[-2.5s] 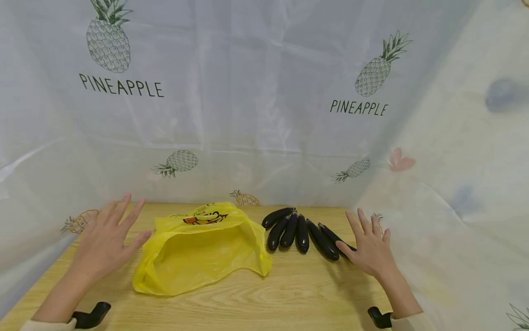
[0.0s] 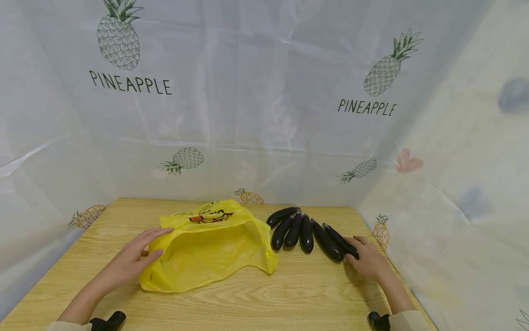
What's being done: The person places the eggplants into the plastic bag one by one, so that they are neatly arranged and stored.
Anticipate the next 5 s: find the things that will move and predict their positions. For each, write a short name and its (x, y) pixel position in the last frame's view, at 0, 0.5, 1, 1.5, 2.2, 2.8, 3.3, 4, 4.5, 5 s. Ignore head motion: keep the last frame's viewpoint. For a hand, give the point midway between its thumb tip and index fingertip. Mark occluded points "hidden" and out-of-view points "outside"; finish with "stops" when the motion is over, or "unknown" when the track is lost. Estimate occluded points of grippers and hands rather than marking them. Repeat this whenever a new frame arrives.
yellow plastic bag: (209, 245) (209, 244) (212, 239) (214, 237) (219, 235) (217, 233) (219, 233) (214, 232) stops
dark purple eggplant: (341, 240) (342, 240) (343, 240) (342, 236) (322, 230) (293, 230) (273, 232) (257, 232) (251, 229) (246, 225)
left hand: (166, 242) (166, 241) (169, 235) (172, 233) (180, 229) stops
right hand: (348, 251) (352, 252) (351, 253) (351, 247) (329, 238) (299, 240) (280, 241) (261, 240) (255, 237) (248, 229)

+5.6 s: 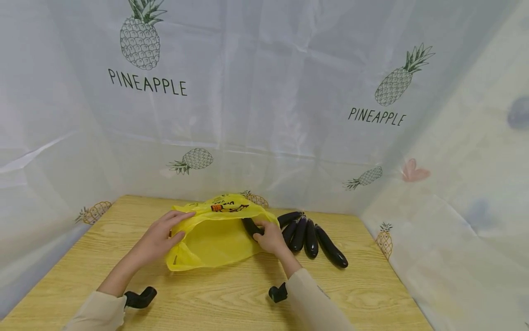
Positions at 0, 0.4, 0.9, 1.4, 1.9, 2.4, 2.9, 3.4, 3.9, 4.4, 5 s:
right hand: (254, 230) (256, 232) (256, 230) (256, 229) (258, 230) (262, 230) (292, 230) (324, 237) (337, 247) (338, 252) (337, 254)

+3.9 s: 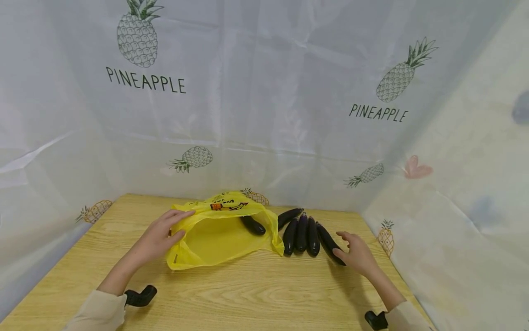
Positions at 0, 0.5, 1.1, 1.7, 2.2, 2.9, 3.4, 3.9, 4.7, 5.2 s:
dark purple eggplant: (330, 244) (330, 244) (330, 243) (330, 244) (330, 237) (317, 230) (308, 228) (297, 227) (280, 234) (270, 236)
right hand: (338, 245) (339, 250) (338, 252) (339, 253) (338, 247) (328, 241) (318, 239) (309, 238) (291, 245) (280, 247)

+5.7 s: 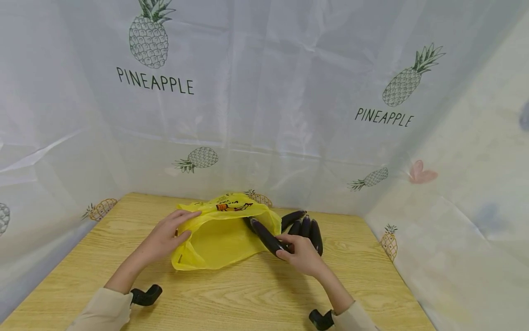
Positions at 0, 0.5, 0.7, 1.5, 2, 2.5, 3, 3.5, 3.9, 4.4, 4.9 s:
dark purple eggplant: (268, 238) (261, 234) (258, 232) (251, 231) stops
right hand: (276, 248) (267, 243) (262, 239) (256, 238) (254, 240) (254, 240) (253, 237) stops

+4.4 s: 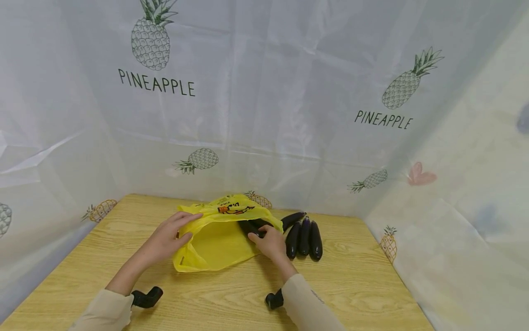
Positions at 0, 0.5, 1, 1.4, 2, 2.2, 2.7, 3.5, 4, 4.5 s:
right hand: (254, 235) (257, 237) (277, 232) (300, 233) (320, 236) (321, 237) (320, 240) (320, 244) (322, 244) (323, 240)

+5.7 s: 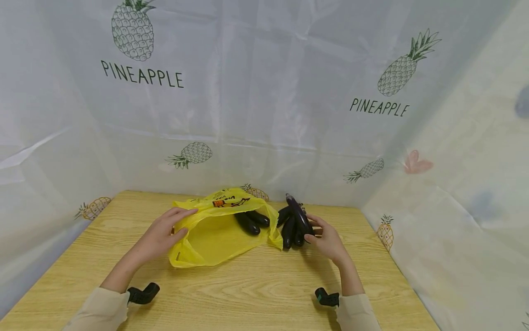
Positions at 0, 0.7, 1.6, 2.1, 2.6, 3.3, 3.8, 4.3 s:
dark purple eggplant: (300, 217) (288, 220) (268, 231) (260, 231) (251, 229) (241, 228) stops
right hand: (308, 227) (298, 230) (277, 241) (268, 240) (259, 238) (246, 235) (242, 235) (241, 236)

